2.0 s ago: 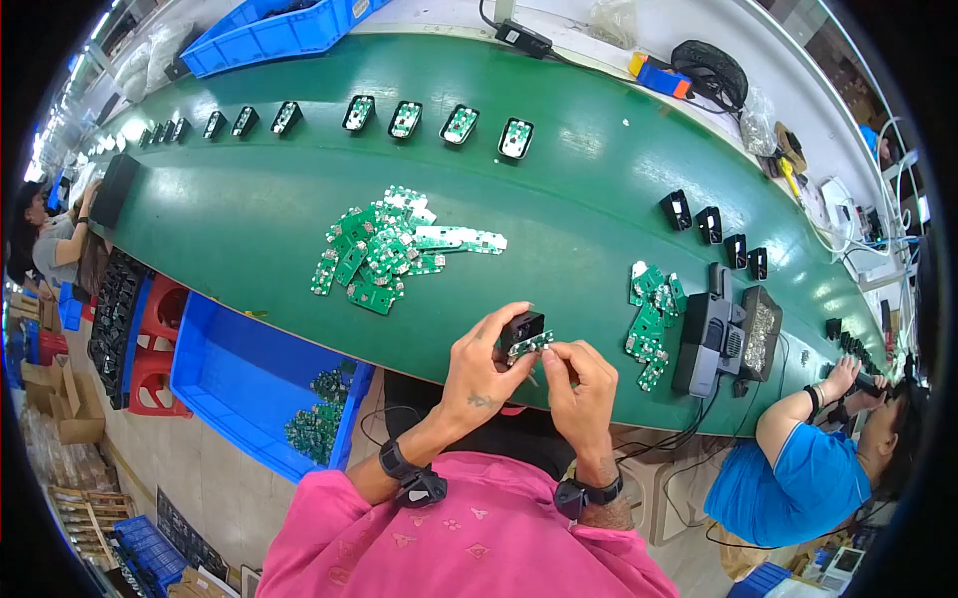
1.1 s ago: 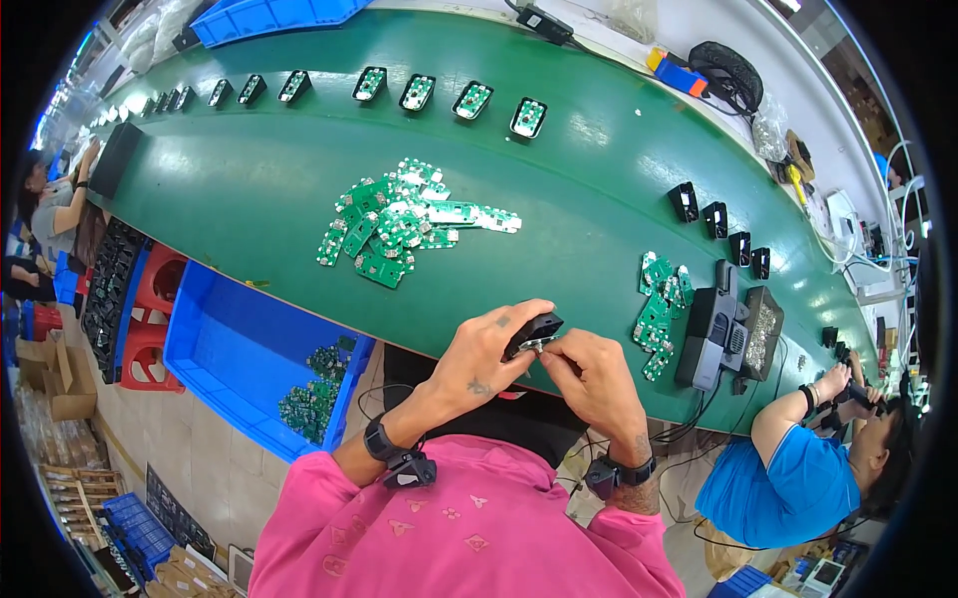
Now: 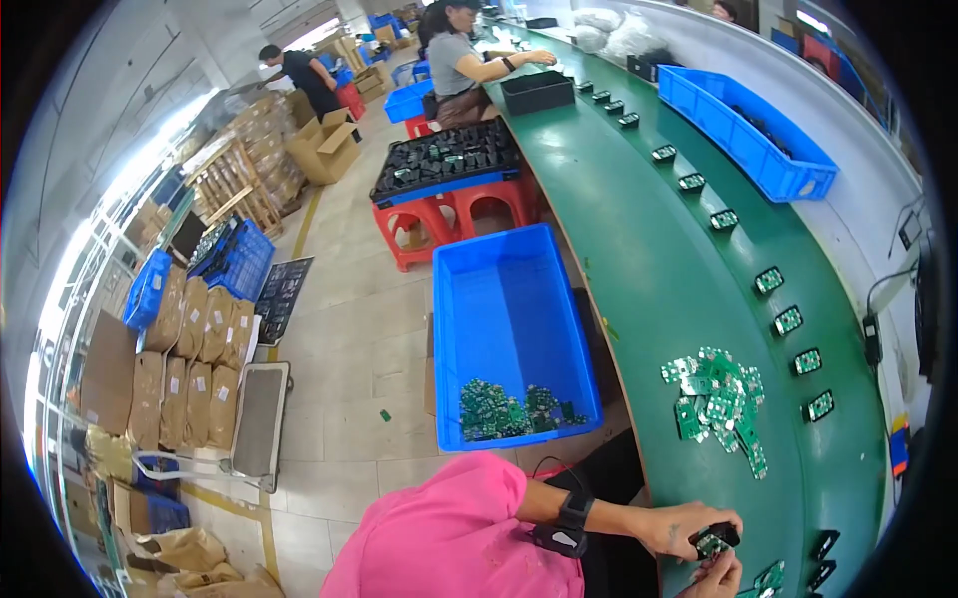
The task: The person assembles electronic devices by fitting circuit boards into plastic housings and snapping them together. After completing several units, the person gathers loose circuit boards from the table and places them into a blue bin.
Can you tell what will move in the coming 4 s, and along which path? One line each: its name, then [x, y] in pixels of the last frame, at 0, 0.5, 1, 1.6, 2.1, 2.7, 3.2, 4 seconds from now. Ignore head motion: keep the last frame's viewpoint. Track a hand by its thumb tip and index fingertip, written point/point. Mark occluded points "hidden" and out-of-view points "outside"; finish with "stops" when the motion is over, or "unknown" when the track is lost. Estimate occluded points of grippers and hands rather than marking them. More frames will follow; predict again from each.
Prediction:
black plastic housing: [717, 537] [717, 546] [727, 546] [724, 541] [730, 543] [726, 534] [739, 549] [778, 496]
green circuit board: [709, 547] [708, 565] [715, 554] [720, 545] [723, 540] [727, 533] [750, 520] [780, 499]
left hand: [700, 559]/[736, 532] [706, 559]/[738, 541] [711, 545]/[755, 524] [725, 540]/[738, 532] [716, 547]/[739, 535] [716, 524]/[730, 515] [709, 547]/[732, 538] [732, 507]/[740, 487]
right hand: [729, 550]/[716, 557] [730, 560]/[721, 566] [725, 555]/[716, 565] [726, 545]/[717, 554] [708, 551]/[735, 535] [697, 548]/[732, 533] [711, 555]/[742, 538] [779, 498]/[781, 487]

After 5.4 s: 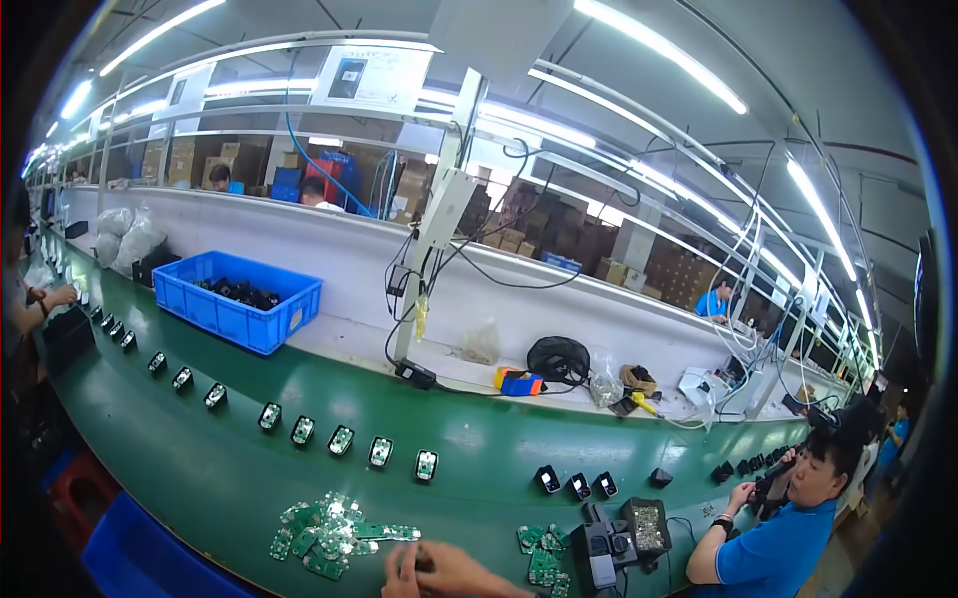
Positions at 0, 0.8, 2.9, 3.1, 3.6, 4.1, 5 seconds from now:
black plastic housing: [421, 561] [428, 583] [430, 580] [439, 584] [439, 588] [448, 584] [445, 575]
left hand: [439, 581]/[412, 547] outside [443, 593]/[441, 589] outside/[438, 571] outside/[435, 570] outside/[444, 574] outside/[440, 565]
right hand: [411, 569]/[418, 551] [525, 548]/[541, 519] [461, 597]/[459, 584] outside/[458, 585] outside/[449, 590] [460, 596]/[449, 589] [465, 597]/[468, 597]

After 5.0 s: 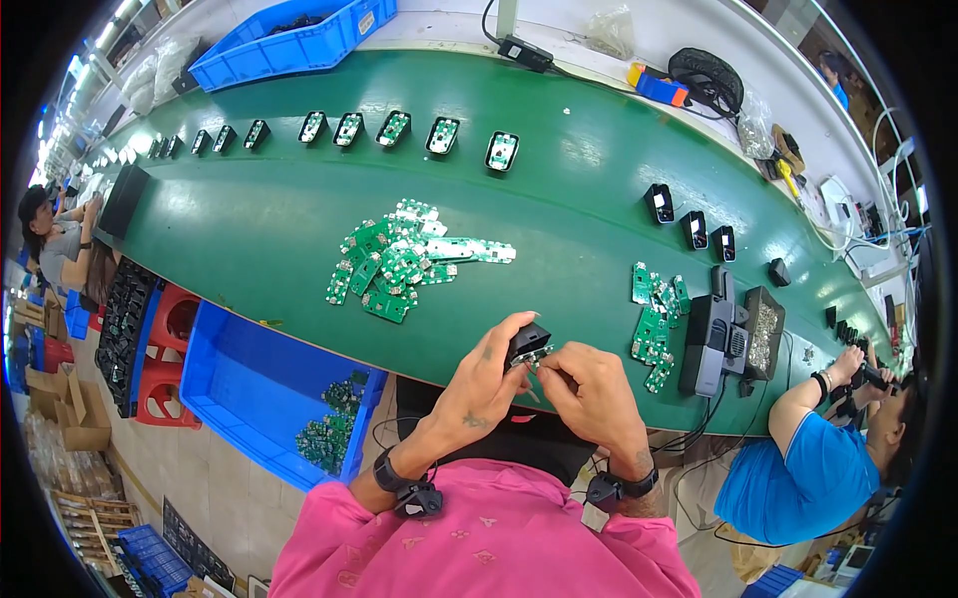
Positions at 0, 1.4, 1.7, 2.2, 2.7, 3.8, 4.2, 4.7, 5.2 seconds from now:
black plastic housing: [527, 342] [521, 334] [507, 344] [509, 371] [503, 340] [536, 250] [522, 160] stops
green circuit board: [530, 357] [540, 329] [535, 354] [510, 377] [501, 342] [539, 250] [523, 158] stops
black plastic housing: [659, 203] [659, 203] [659, 203] [659, 203] [659, 203] [659, 203] [659, 203] [607, 216] [561, 332]
left hand: [522, 368]/[526, 315] [534, 328]/[524, 279] [525, 329]/[529, 289] [524, 343]/[530, 293] [500, 340]/[501, 313] [490, 324]/[474, 292] [501, 341]/[499, 336] [524, 349]/[507, 311] [539, 371]/[545, 335]
right hand: [547, 371]/[551, 371] [534, 312]/[532, 318] [550, 308]/[541, 325] [539, 347]/[547, 365] [522, 345]/[538, 369] [547, 246]/[549, 221] [532, 158]/[547, 147] [592, 235]/[618, 220] [612, 342]/[641, 311]

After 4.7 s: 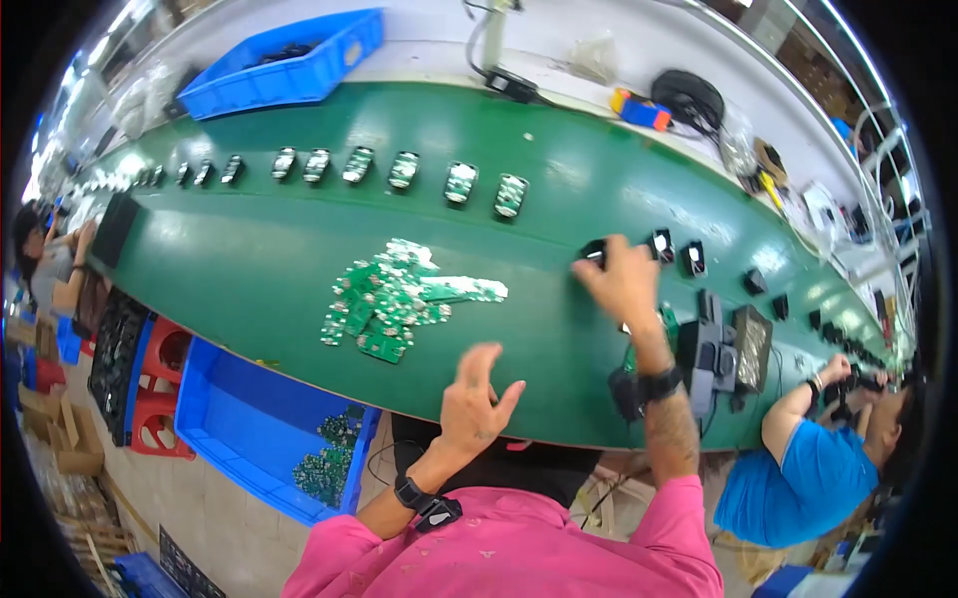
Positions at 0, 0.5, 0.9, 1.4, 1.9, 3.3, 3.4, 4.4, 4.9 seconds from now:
black plastic housing: [596, 254] [530, 379] [533, 382] [544, 382] [544, 390] [556, 378] [557, 378] [539, 379] [538, 388]
green circuit board: hidden hidden [654, 384] [596, 391] [558, 402] [563, 405] [564, 405] [548, 401] [550, 401]
left hand: [517, 384]/[500, 349] [534, 406]/[538, 371] [543, 403]/[545, 395] [568, 406]/[560, 399] [553, 422]/[541, 359] [547, 414]/[547, 369] [547, 415]/[547, 369] [532, 408]/[530, 373] [536, 391]/[538, 360]
right hand: [581, 268]/[606, 251] [604, 373]/[632, 340] [638, 399]/[649, 369] [608, 407]/[581, 392] [561, 425]/[566, 392] [568, 422]/[568, 420] [568, 421]/[569, 420] [548, 419]/[552, 419] [588, 394]/[582, 394]

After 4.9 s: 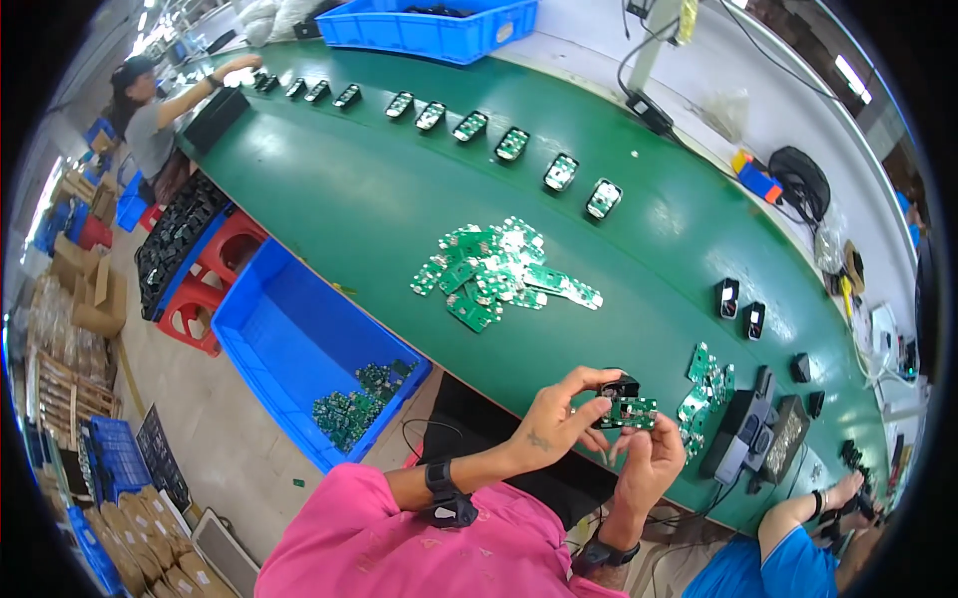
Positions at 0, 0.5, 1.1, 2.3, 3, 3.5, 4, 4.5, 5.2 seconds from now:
black plastic housing: [617, 398] [603, 423] [623, 393] [617, 363] [644, 219] stops
green circuit board: [626, 413] [609, 443] [626, 400] [617, 365] [644, 218] stops
black plastic housing: [726, 298] [726, 298] [726, 298] [726, 298] [726, 298] [717, 283] [582, 386] [577, 370] [584, 376]
left hand: [602, 402]/[612, 375] [616, 425]/[637, 380] [600, 415]/[618, 374] [589, 367]/[594, 345] [568, 374]/[567, 345] [571, 377]/[573, 364] [585, 411]/[605, 372] [580, 396]/[583, 389] [573, 396]/[585, 391]
right hand: [645, 423]/[638, 421] [645, 414]/[641, 436] [619, 410]/[625, 428] [599, 372]/[610, 344] [640, 220]/[648, 216] [707, 294]/[732, 284] [577, 408]/[589, 396] [672, 373]/[683, 375] [615, 395]/[610, 416]

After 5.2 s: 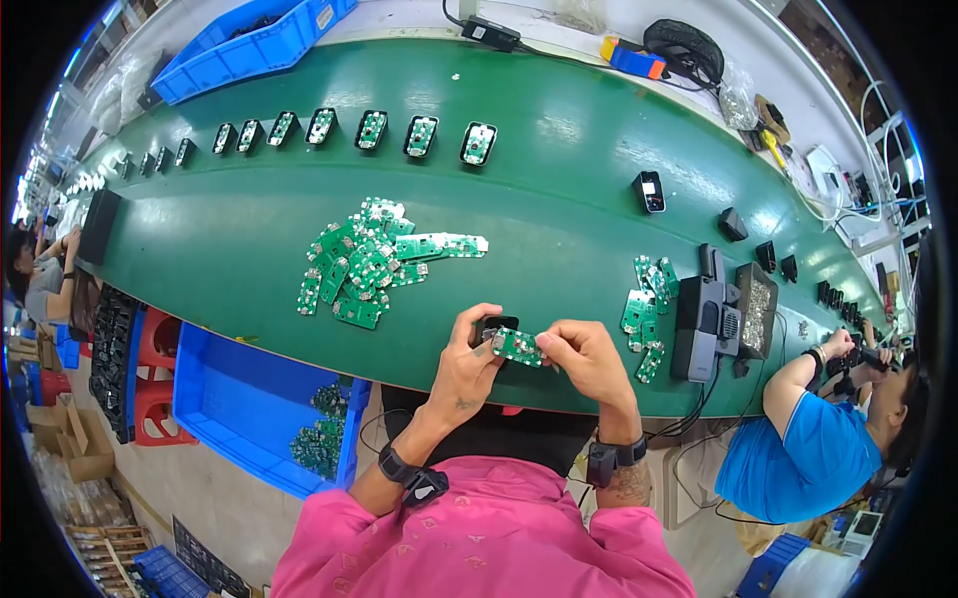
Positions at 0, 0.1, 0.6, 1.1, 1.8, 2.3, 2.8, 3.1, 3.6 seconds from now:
black plastic housing: [495, 332] [497, 332] [503, 340] [511, 333] [509, 325] [513, 336] [498, 336] [506, 354] [516, 356]
green circuit board: [519, 347] [521, 345] [516, 351] [514, 350] [516, 346] [512, 357] [503, 354] [512, 366] [517, 387]
left hand: [499, 353]/[508, 343] [501, 353]/[509, 344] [511, 365]/[498, 303] [512, 360]/[505, 306] [511, 354]/[502, 308] [503, 368]/[506, 324] [495, 364]/[490, 321] [509, 389]/[502, 333] [508, 376]/[517, 335]
right hand: [540, 338]/[545, 359] [542, 337]/[548, 358] [535, 344]/[542, 360] [545, 349]/[545, 346] [533, 361]/[535, 361] [525, 373]/[527, 370] [521, 365]/[525, 362] [527, 364]/[526, 362] [528, 379]/[534, 397]

